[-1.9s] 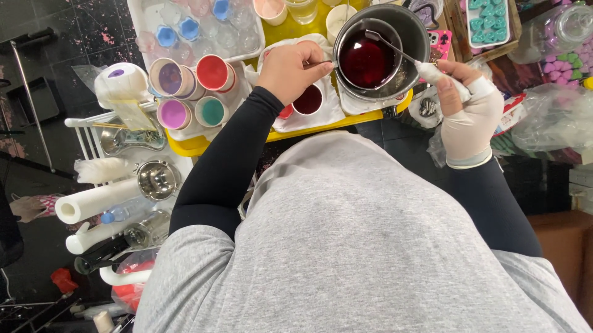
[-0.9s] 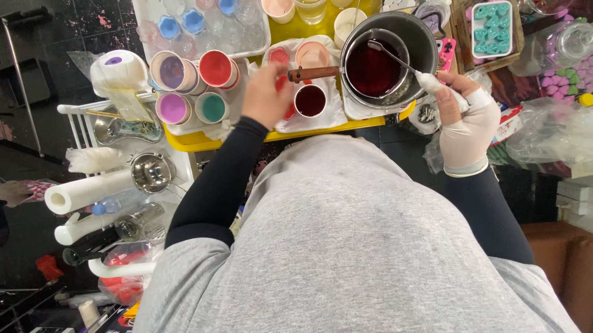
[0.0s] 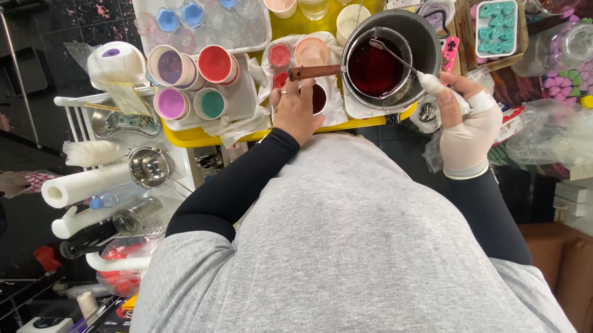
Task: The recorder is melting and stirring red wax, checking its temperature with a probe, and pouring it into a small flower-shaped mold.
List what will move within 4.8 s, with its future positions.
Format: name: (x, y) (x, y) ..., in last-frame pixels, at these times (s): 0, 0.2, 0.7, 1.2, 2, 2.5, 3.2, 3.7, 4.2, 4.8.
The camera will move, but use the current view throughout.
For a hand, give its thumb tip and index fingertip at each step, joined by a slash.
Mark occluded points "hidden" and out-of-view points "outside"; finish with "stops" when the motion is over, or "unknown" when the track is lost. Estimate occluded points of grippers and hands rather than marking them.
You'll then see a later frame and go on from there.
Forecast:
paper cup of dark red wax: (312, 99) (313, 99) (313, 100) (314, 101) (272, 122) (215, 91) (203, 54) (203, 58) (202, 60) (198, 57)
left hand: (322, 118)/(311, 79) (323, 118)/(310, 82) (316, 117)/(310, 75) (318, 117)/(310, 83) (282, 138)/(267, 102) (232, 107)/(199, 69) (219, 68)/(188, 34) (219, 75)/(189, 38) (221, 80)/(188, 35) (189, 64)/(257, 61)
right hand: (444, 92)/(443, 79) (441, 92)/(441, 79) (441, 92)/(440, 79) (441, 90)/(441, 78) (437, 82)/(437, 70) (435, 83)/(437, 74) (446, 92)/(449, 79) (440, 88)/(442, 80) stops

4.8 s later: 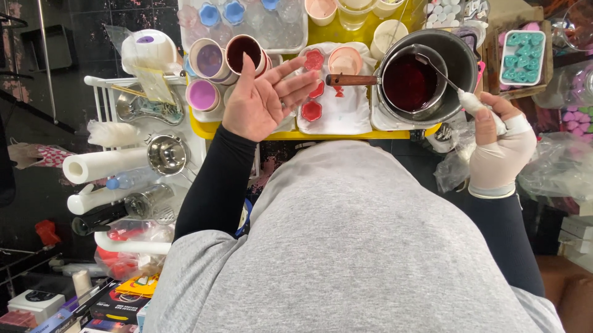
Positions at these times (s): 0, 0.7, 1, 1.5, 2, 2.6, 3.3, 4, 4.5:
paper cup with peach wax lining: (345, 62) (345, 62) (345, 62) (345, 62) (345, 62) (348, 54) (342, 98) (343, 104) (342, 89)
crumpled white tissue: (284, 125) (274, 118) (271, 118) (270, 117) (253, 119) stops
left hand: (241, 55)/(304, 59) (282, 125)/(279, 120) (289, 123)/(278, 116) (281, 115)/(270, 115) (304, 98)/(296, 87) (347, 75)/(347, 27) (345, 114)/(335, 84) (335, 123)/(328, 82) (344, 107)/(344, 65)
right hand: (483, 109)/(483, 101) (479, 110)/(480, 102) (473, 111)/(477, 99) (475, 109)/(478, 99) (478, 112)/(477, 107) (477, 120)/(482, 109) stops

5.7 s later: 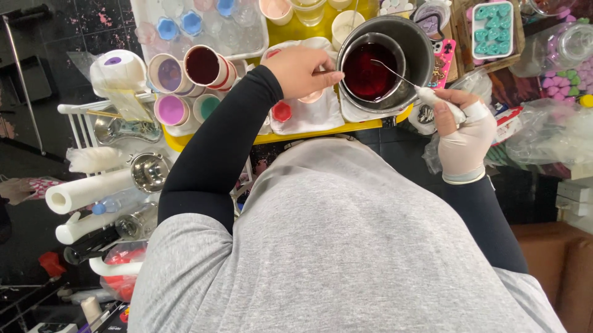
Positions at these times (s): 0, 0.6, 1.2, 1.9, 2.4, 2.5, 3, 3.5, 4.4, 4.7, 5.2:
small steel saucepan with wooden handle: (372, 68) (370, 63) (379, 55) (369, 57) (367, 59) (362, 61) (331, 65) (292, 50) (301, 49) stops
metal probe with white wrapped handle: (419, 90) (425, 89) (433, 84) (437, 80) (434, 79) (432, 79) (403, 78) (359, 70) (343, 79) (345, 78) (348, 78)
left hand: (340, 78)/(326, 76) (336, 83)/(312, 90) (340, 81)/(316, 87) (319, 80)/(318, 88) (315, 79)/(314, 87) (311, 79)/(311, 85) (281, 84)/(283, 88) (252, 81)/(256, 85) (268, 81)/(268, 76) stops
right hand: (438, 104)/(440, 96) (444, 102)/(444, 99) (455, 100)/(459, 92) (461, 95)/(460, 91) (458, 94)/(458, 90) (456, 92)/(455, 88) (428, 89)/(430, 79) (376, 83)/(378, 71) (353, 96)/(353, 79) (353, 97)/(355, 81) (357, 97)/(359, 81)

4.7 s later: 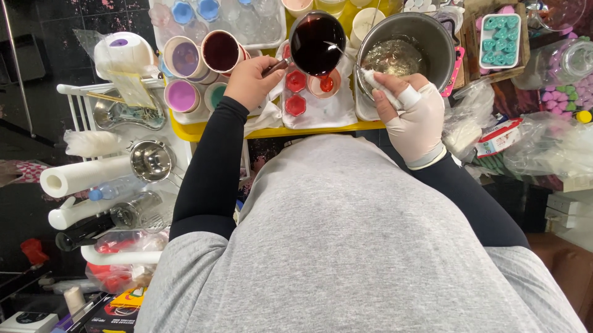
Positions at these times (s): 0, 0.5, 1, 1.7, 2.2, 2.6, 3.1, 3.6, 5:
small steel saucepan with wooden handle: (318, 43) (316, 42) (318, 41) (318, 40) (318, 40) (319, 41) (320, 40) (320, 39) (336, 21)
metal probe with white wrapped handle: (366, 74) (370, 74) (373, 75) (374, 77) (374, 77) (374, 76) (374, 77) (377, 78) (424, 65)
left hand: (282, 73)/(281, 67) (282, 73)/(280, 66) (281, 74)/(280, 66) (280, 75)/(280, 64) (280, 75)/(281, 64) (281, 76)/(281, 64) (282, 76)/(281, 63) (281, 75)/(281, 63) (286, 55)/(292, 55)
right hand: (373, 93)/(376, 78) (377, 93)/(380, 78) (381, 94)/(384, 78) (382, 95)/(385, 80) (382, 95)/(385, 80) (381, 95)/(384, 80) (382, 95)/(384, 80) (385, 96)/(388, 81) (440, 87)/(443, 77)

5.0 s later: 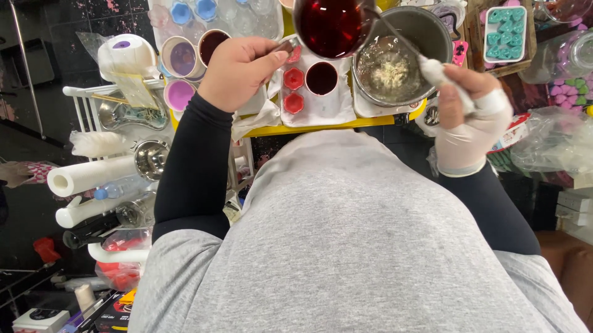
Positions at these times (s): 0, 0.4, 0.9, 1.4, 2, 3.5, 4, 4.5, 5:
small steel saucepan with wooden handle: (334, 20) (410, 51) (407, 64) (395, 70) (386, 64) stops
metal probe with white wrapped handle: (423, 62) (484, 70) (461, 77) (447, 81) (442, 81) (424, 76) stops
left hand: (284, 55)/(291, 56) (347, 66)/(338, 66) (353, 66)/(341, 70) (347, 67)/(334, 70) (336, 62)/(326, 67) (324, 102)/(302, 70) (325, 101)/(306, 66) (325, 99)/(306, 57) (324, 99)/(307, 58)
right hand: (440, 85)/(444, 75) (513, 97)/(515, 86) (486, 95)/(485, 92) (465, 93)/(465, 86) (462, 92)/(462, 87) (449, 88)/(448, 85) (446, 88)/(445, 87) stops

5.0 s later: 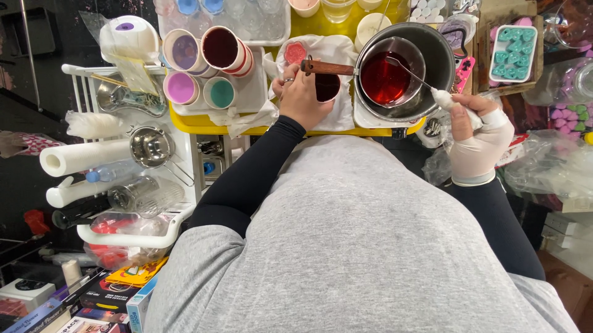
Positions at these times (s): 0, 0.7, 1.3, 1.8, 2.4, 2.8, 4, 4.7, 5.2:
metal probe with white wrapped handle: (435, 93) (437, 93) (437, 93) (439, 92) (452, 80) (440, 78) (441, 87) (436, 88) (432, 90)
paper cup with peach wax lining: (324, 86) (328, 88) (325, 98) (295, 106) (226, 108) (180, 103) (164, 89) stops
left hand: (331, 102)/(318, 60) (333, 107)/(318, 67) (330, 115)/(318, 81) (304, 122)/(285, 91) (241, 122)/(209, 96) (200, 113)/(158, 92) (186, 98)/(141, 78) (188, 97)/(144, 79) (191, 99)/(132, 76)
right hand: (455, 107)/(457, 105) (457, 108)/(459, 103) (458, 108)/(457, 106) (463, 104)/(461, 101) (478, 88)/(479, 83) (466, 95)/(465, 90) (466, 96)/(467, 91) (461, 98)/(461, 95) (455, 95)/(458, 92)

